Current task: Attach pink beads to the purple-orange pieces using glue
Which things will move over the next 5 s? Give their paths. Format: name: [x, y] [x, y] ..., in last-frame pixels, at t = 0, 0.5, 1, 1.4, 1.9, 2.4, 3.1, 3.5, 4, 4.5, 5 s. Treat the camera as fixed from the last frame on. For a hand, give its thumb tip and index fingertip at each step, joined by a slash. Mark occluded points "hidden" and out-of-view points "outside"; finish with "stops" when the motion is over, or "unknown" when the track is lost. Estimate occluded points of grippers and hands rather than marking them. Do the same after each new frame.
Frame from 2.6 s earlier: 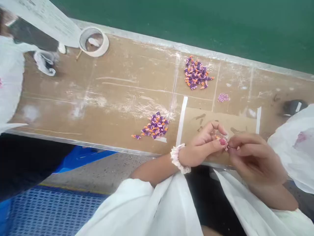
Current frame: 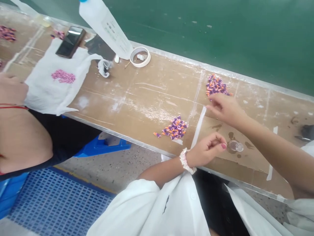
purple-orange piece: hidden hidden [220, 129] [226, 116] [226, 118] [241, 135] [246, 143] [244, 143] [244, 145] [243, 146] [242, 148]
left hand: [230, 146]/[223, 146] [231, 156]/[225, 156] [225, 131]/[220, 131] [230, 111]/[223, 117] [229, 113]/[221, 119] [252, 136]/[239, 139] [248, 144]/[241, 146] [247, 145]/[241, 148] [249, 146]/[242, 150] [248, 147]/[241, 150] [244, 147]/[239, 151]
right hand: [206, 106]/[206, 101] [189, 123]/[187, 127] [223, 134]/[221, 139] [243, 118]/[239, 118] [234, 113]/[232, 118] [246, 138]/[244, 139] [247, 146]/[255, 146] [249, 147]/[258, 154] [249, 149]/[255, 156] [249, 149]/[261, 156] [249, 150]/[257, 155]

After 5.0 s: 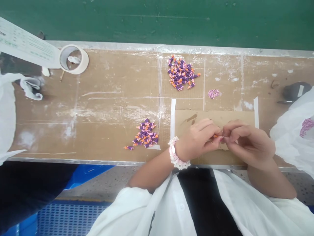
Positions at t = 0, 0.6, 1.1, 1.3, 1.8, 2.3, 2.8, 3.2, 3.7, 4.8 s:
purple-orange piece: [220, 138] [204, 114] [205, 116] [213, 126] [221, 134] [222, 138] [216, 119] hidden hidden hidden
left hand: [221, 137]/[217, 142] [208, 112]/[203, 117] [211, 113]/[203, 119] [219, 122]/[210, 126] [225, 131]/[218, 134] [224, 135]/[216, 137] [217, 113]/[212, 119] [194, 92]/[188, 82] [190, 101]/[190, 99] [224, 125]/[219, 128]
right hand: [226, 139]/[233, 147] [224, 137]/[224, 143] [223, 137]/[222, 144] [231, 135]/[242, 142] [227, 138]/[237, 146] [227, 139]/[235, 151] [229, 131]/[235, 135] [225, 109]/[223, 109] [222, 102]/[216, 104] [224, 123]/[230, 123]

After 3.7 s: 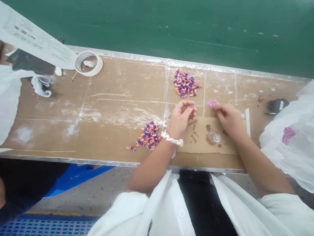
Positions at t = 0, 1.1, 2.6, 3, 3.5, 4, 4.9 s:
purple-orange piece: hidden hidden hidden hidden hidden [209, 112] [206, 122]
left hand: [193, 107]/[192, 106] [222, 128]/[217, 132] [210, 127]/[209, 127] [151, 128]/[155, 127] [158, 122]/[158, 123] [211, 115]/[203, 115] [211, 123]/[206, 122]
right hand: [219, 111]/[214, 112] [221, 128]/[226, 128] [227, 137]/[234, 136] [231, 137]/[234, 140] [232, 137]/[236, 139] [222, 139]/[222, 142] [223, 137]/[224, 141]

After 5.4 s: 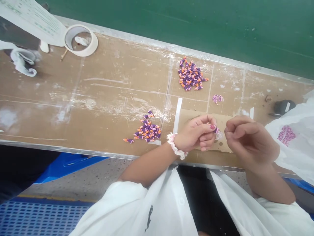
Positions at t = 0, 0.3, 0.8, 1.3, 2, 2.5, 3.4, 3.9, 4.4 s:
purple-orange piece: [216, 130] [218, 131] [218, 133] [219, 138] [220, 137] [220, 134] [214, 130] [215, 128] hidden
left hand: [221, 128]/[213, 128] [221, 127]/[215, 129] [222, 129]/[215, 130] [223, 136]/[213, 135] [223, 137]/[215, 136] [222, 131]/[213, 133] [214, 124]/[218, 128] [217, 126]/[223, 130] [198, 90]/[195, 76]
right hand: [227, 136]/[234, 141] [224, 138]/[231, 145] [223, 140]/[229, 146] [225, 142]/[228, 145] [226, 141]/[229, 146] [223, 138]/[223, 133] [210, 137]/[215, 132] [210, 135]/[217, 129] [226, 110]/[224, 110]

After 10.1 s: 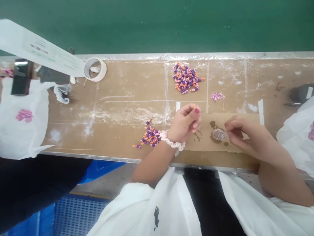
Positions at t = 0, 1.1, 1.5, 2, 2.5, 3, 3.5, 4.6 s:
purple-orange piece: [198, 109] [215, 124] [218, 131] [218, 133] [218, 133] [218, 133] [218, 134] [219, 130]
left hand: [204, 109]/[197, 116] [219, 119]/[215, 123] [221, 124]/[221, 124] [223, 128]/[223, 123] [223, 132]/[228, 121] [223, 130]/[227, 123] [225, 132]/[228, 126] [221, 130]/[221, 133]
right hand: [228, 135]/[228, 136] [226, 135]/[237, 139] [223, 138]/[237, 142] [222, 137]/[234, 146] [224, 140]/[232, 147] [224, 139]/[230, 146] [223, 139]/[229, 148] [222, 135]/[223, 133]

